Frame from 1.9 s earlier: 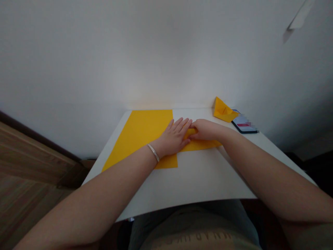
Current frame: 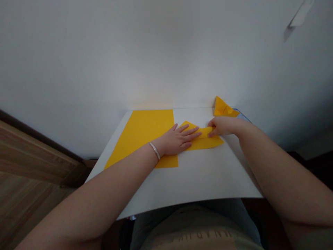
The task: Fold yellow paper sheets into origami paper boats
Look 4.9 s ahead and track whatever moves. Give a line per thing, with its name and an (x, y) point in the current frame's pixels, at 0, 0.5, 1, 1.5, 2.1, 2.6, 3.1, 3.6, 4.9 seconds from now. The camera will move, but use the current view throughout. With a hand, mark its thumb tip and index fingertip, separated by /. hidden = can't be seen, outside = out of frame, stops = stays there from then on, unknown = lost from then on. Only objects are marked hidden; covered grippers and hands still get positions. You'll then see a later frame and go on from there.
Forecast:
right hand: (208, 136)/(211, 135) (211, 137)/(218, 136) (220, 137)/(222, 137) (195, 136)/(201, 135) (197, 138)/(202, 134) (207, 138)/(215, 135) (215, 139)/(219, 135) (204, 135)/(209, 133) (193, 127)/(193, 128)

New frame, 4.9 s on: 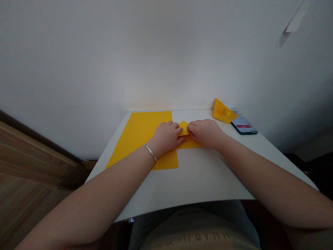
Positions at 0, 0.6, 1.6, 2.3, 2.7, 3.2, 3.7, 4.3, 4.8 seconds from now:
partly folded yellow paper: (185, 137) (186, 135) hidden (178, 109) (188, 129) (186, 137) (186, 138) (183, 139) (189, 139)
left hand: (187, 138)/(182, 132) (179, 131)/(178, 131) unknown
right hand: (191, 132)/(191, 132) (199, 113)/(201, 122) (199, 105)/(193, 113) (190, 118)/(185, 115) (195, 122)/(191, 119) (194, 131)/(193, 124) (194, 132)/(194, 127) (199, 133)/(196, 131) (201, 132)/(198, 129)

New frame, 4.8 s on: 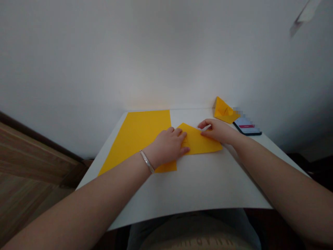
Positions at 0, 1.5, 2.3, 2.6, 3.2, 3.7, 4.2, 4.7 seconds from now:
left hand: (188, 148)/(186, 137) (183, 148)/(181, 147) (179, 143)/(174, 145) (180, 143)/(175, 144) (182, 143)/(176, 143) (181, 142)/(175, 140) (181, 141)/(175, 141) (180, 144)/(173, 145)
right hand: (202, 133)/(198, 129) (201, 145)/(197, 147) (219, 142)/(211, 142) (213, 145)/(208, 141) (194, 139)/(194, 141) (193, 140)/(196, 140) (192, 140)/(198, 143) (193, 148)/(191, 144)

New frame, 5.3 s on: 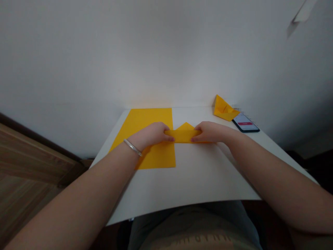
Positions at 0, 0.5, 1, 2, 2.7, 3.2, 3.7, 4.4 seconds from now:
left hand: (174, 140)/(167, 140) (169, 141)/(162, 138) (160, 141)/(157, 138) (188, 143)/(188, 127) (186, 142)/(187, 129) (185, 141)/(185, 128) (183, 139)/(184, 129) (185, 138)/(185, 128)

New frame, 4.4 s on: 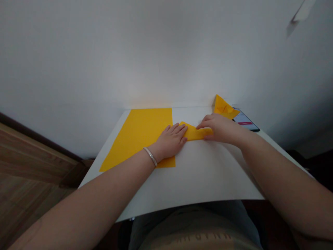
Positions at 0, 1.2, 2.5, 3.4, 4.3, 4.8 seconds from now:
left hand: (187, 138)/(187, 128) (187, 138)/(188, 128) (167, 143)/(174, 131) (164, 144)/(173, 132) (182, 138)/(178, 126) (181, 139)/(177, 117)
right hand: (204, 138)/(197, 130) (197, 140)/(195, 143) (214, 138)/(216, 137) (196, 133)/(196, 123) (189, 137)/(191, 124) (195, 129)/(195, 124)

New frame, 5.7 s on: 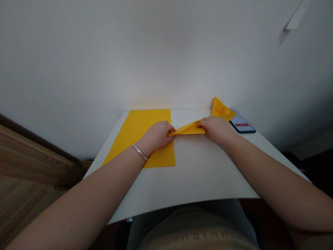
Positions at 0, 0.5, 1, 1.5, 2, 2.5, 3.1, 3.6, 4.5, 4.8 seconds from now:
right hand: (205, 128)/(197, 127) (190, 139)/(187, 133) (191, 136)/(184, 136) (190, 137)/(187, 137) (182, 137)/(182, 137) (184, 136)/(186, 139) (186, 136)/(187, 137) (185, 136)/(182, 136) (189, 139)/(184, 141) (187, 140)/(179, 139)

